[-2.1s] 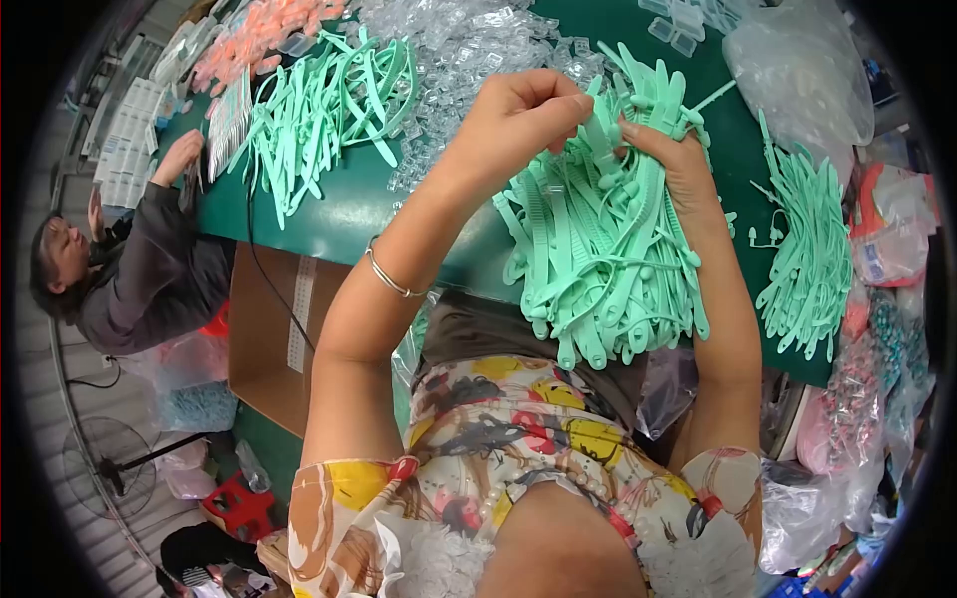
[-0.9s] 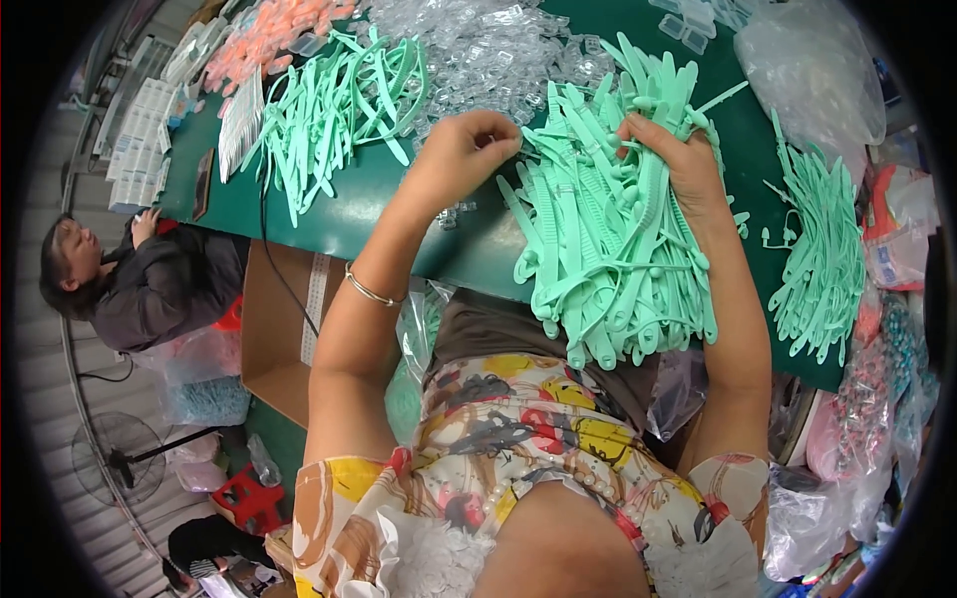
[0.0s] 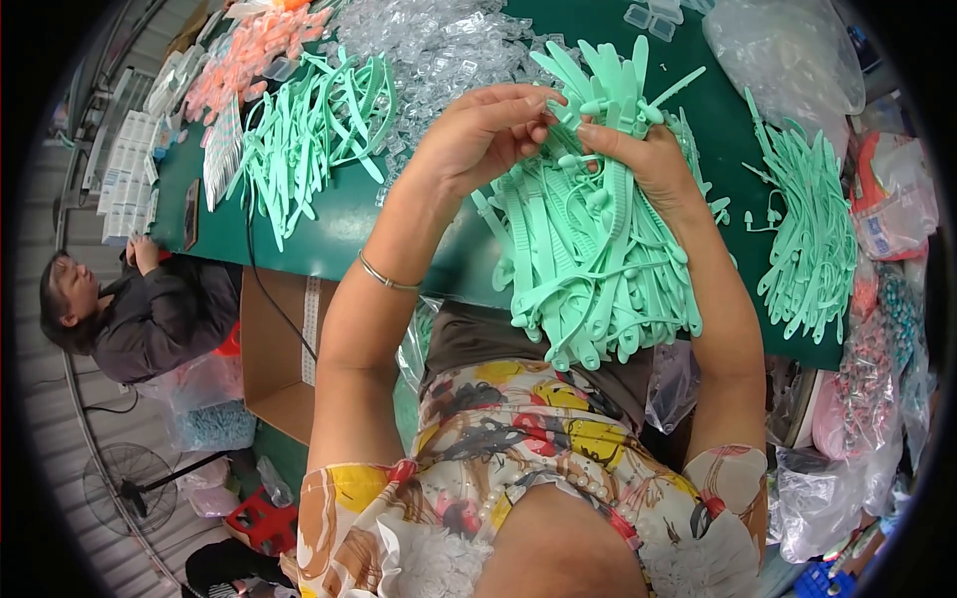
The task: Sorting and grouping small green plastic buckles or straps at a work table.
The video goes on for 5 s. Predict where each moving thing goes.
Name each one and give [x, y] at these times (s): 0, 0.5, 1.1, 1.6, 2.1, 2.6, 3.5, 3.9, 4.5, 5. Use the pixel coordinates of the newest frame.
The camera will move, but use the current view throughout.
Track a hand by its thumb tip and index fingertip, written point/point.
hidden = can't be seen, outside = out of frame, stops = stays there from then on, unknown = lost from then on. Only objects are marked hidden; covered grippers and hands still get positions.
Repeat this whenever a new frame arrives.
small clear plastic buckle: hidden hidden hidden hidden hidden hidden hidden [491, 156] [569, 120] [571, 124]
left hand: [534, 98]/[555, 93] [559, 112]/[561, 115] [561, 125]/[549, 136] [574, 133]/[564, 147] [551, 99]/[551, 120] [516, 106]/[510, 113] [488, 164]/[487, 155] [487, 152]/[479, 147] [557, 114]/[562, 114] [561, 119]/[562, 121]
right hand: [587, 131]/[581, 120] [582, 133]/[577, 122] [579, 139]/[570, 122] [577, 143]/[568, 123] [589, 129]/[584, 118] [600, 117]/[593, 102] [592, 123]/[588, 103] [587, 126]/[582, 108] [579, 135]/[579, 118] [576, 141]/[576, 118]

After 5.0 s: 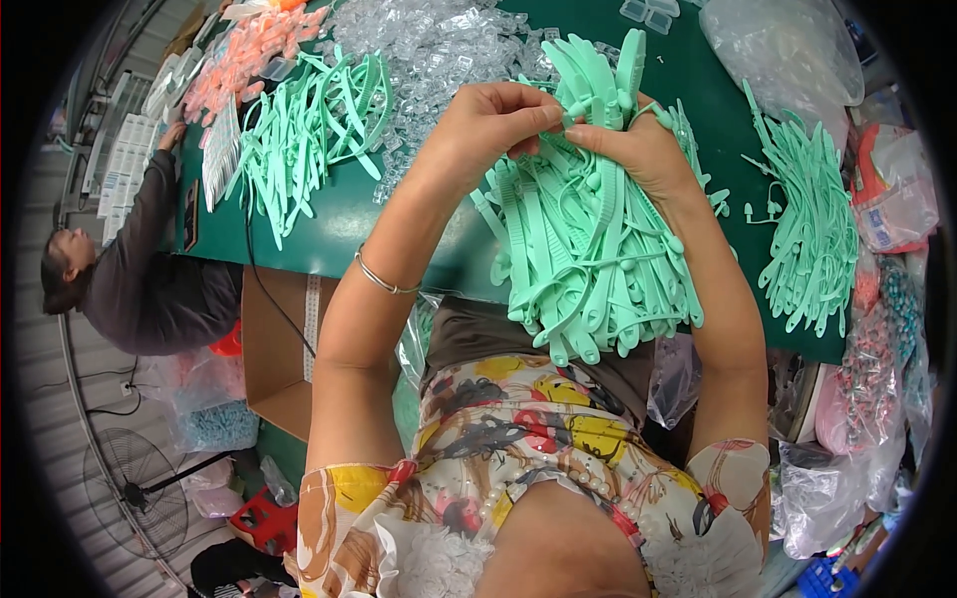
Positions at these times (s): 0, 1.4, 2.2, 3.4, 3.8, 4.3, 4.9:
small clear plastic buckle: hidden hidden [439, 212] [549, 112] [549, 113] hidden hidden
left hand: [556, 111]/[558, 113] [523, 102]/[519, 117] [431, 221]/[431, 203] [530, 99]/[534, 93] [530, 97]/[534, 92] [547, 112]/[539, 119] [541, 98]/[542, 118]
right hand: [572, 133]/[572, 110] [593, 106]/[585, 107] [591, 116]/[589, 94] [579, 131]/[571, 106] [579, 135]/[569, 107] [572, 133]/[566, 109] [575, 133]/[568, 116]

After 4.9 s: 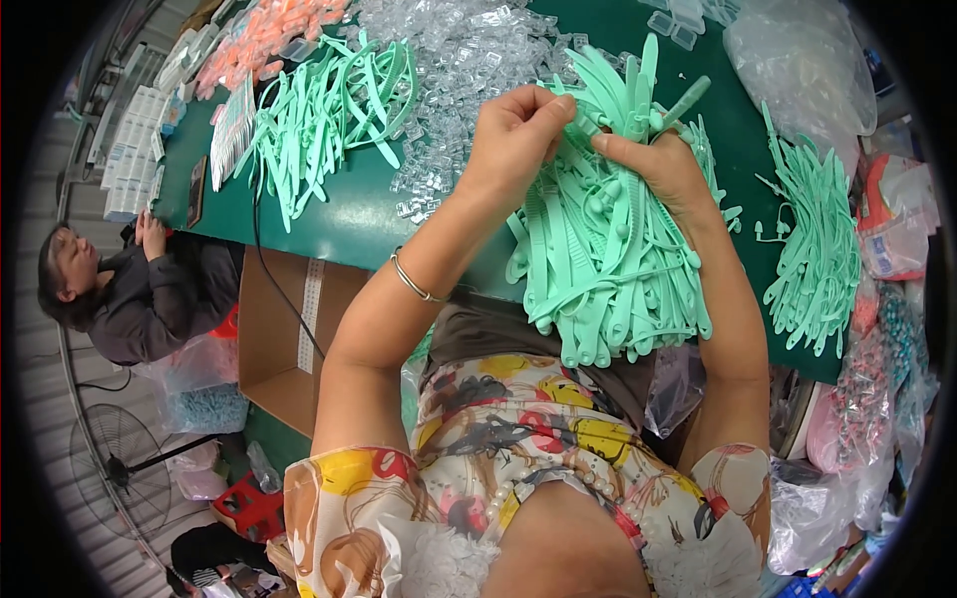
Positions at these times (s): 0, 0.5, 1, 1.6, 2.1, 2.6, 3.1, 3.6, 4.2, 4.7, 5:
bunch of mint green plastic straps: [624, 206] [638, 203] [644, 205] [625, 205] [621, 204] [623, 204] [629, 206] [628, 207] stops
small clear plastic buckle: hidden hidden hidden hidden hidden [482, 176] [570, 114] [586, 113] [586, 115] hidden hidden
left hand: [572, 101]/[570, 121] [557, 117]/[546, 129] [630, 148]/[625, 137] [543, 130]/[539, 110] [432, 236]/[433, 223] [476, 186]/[478, 173] [566, 126]/[569, 108] [577, 120]/[585, 102] [579, 121]/[585, 99] [594, 113]/[584, 125] [600, 131]/[579, 148]
right hand: [602, 139]/[595, 122] [643, 129]/[626, 95] [650, 120]/[627, 93] [622, 123]/[615, 103] [619, 124]/[613, 102] [616, 129]/[611, 103] [608, 135]/[603, 104] [608, 135]/[603, 115] [609, 134]/[601, 116] [607, 139]/[600, 114] [605, 143]/[600, 113]

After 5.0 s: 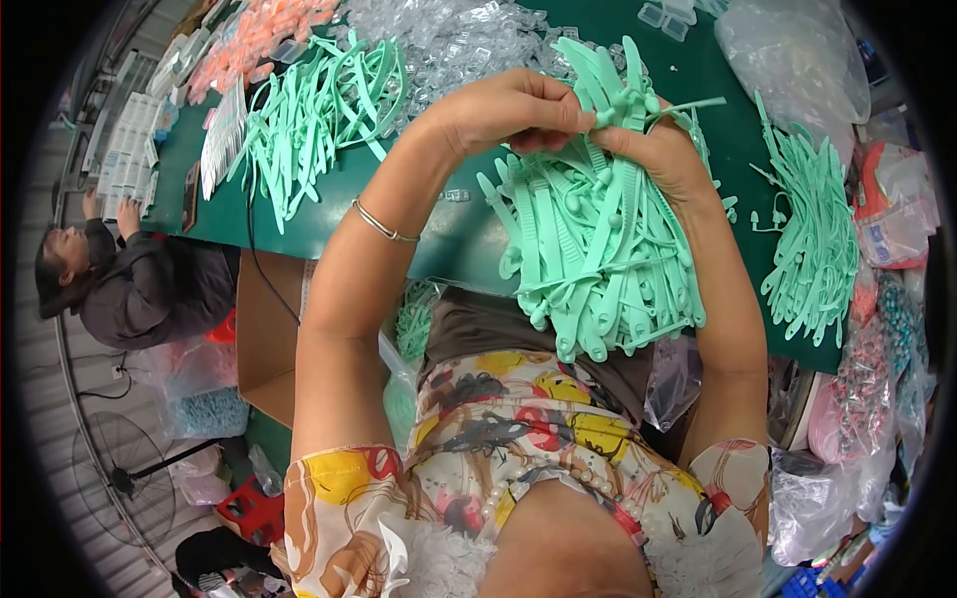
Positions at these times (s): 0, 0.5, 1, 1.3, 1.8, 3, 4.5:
left hand: [591, 123]/[571, 141] [585, 107]/[579, 128] [584, 113]/[578, 139] [593, 123]/[581, 136] [557, 99]/[552, 126] [549, 116]/[544, 112] [500, 124]/[493, 119]
right hand: [597, 135]/[591, 106] [597, 134]/[595, 108] [603, 126]/[600, 112] [594, 128]/[601, 103] [624, 108]/[600, 101] [619, 100]/[603, 88] [606, 118]/[606, 121]

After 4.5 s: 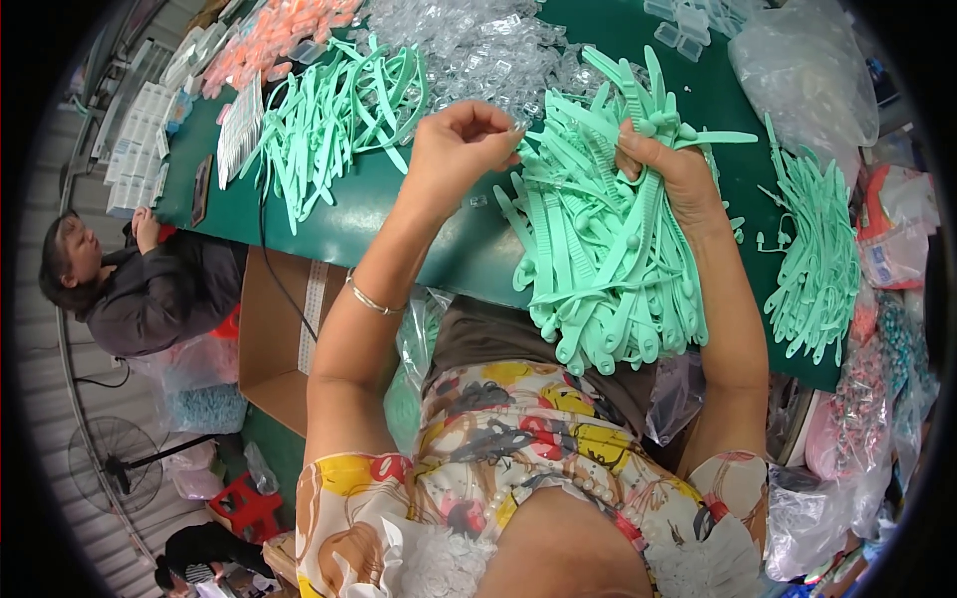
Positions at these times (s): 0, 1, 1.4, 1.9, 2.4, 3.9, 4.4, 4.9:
small clear plastic buckle: [520, 127] [556, 102] [572, 102] hidden hidden hidden hidden hidden
left hand: [519, 137]/[512, 131] [558, 106]/[550, 97] [564, 98]/[564, 110] [594, 116]/[589, 133] [564, 100]/[563, 115] [546, 100]/[552, 102] [565, 115]/[562, 118] [607, 130]/[590, 144]
right hand: [623, 136]/[622, 139] [624, 135]/[619, 139] [613, 136]/[605, 128] [607, 147]/[607, 125] [610, 140]/[604, 124] [612, 142]/[613, 137] [606, 149]/[605, 135] [608, 149]/[605, 126]

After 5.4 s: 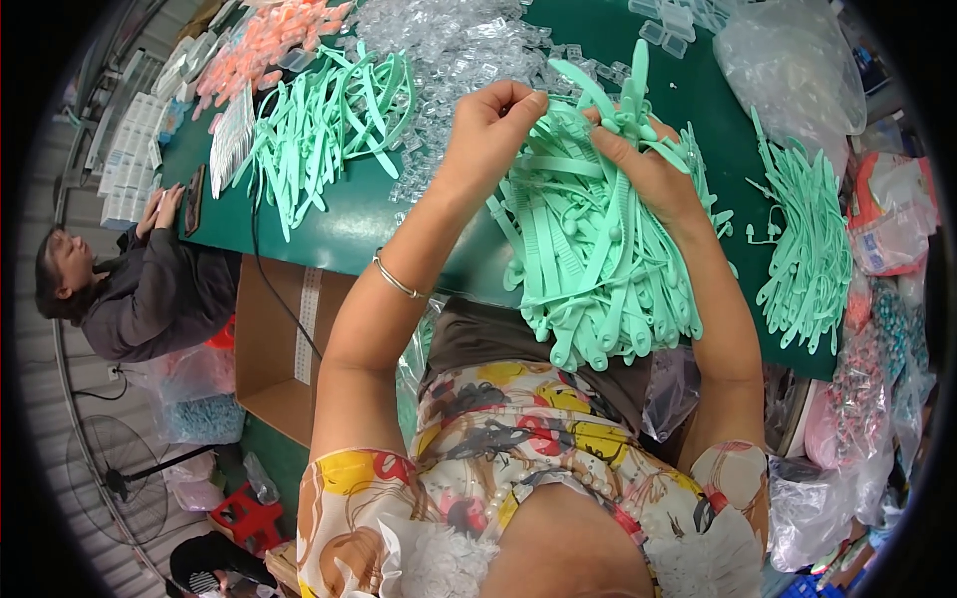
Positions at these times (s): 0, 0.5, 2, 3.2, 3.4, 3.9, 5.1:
small clear plastic buckle: hidden hidden [456, 210] [536, 115] [549, 119] [554, 120] hidden
left hand: [542, 96]/[543, 109] [587, 90]/[588, 97] [445, 218]/[441, 206] [537, 122]/[531, 112] [548, 128]/[543, 114] [549, 130]/[545, 113] [579, 132]/[574, 149]

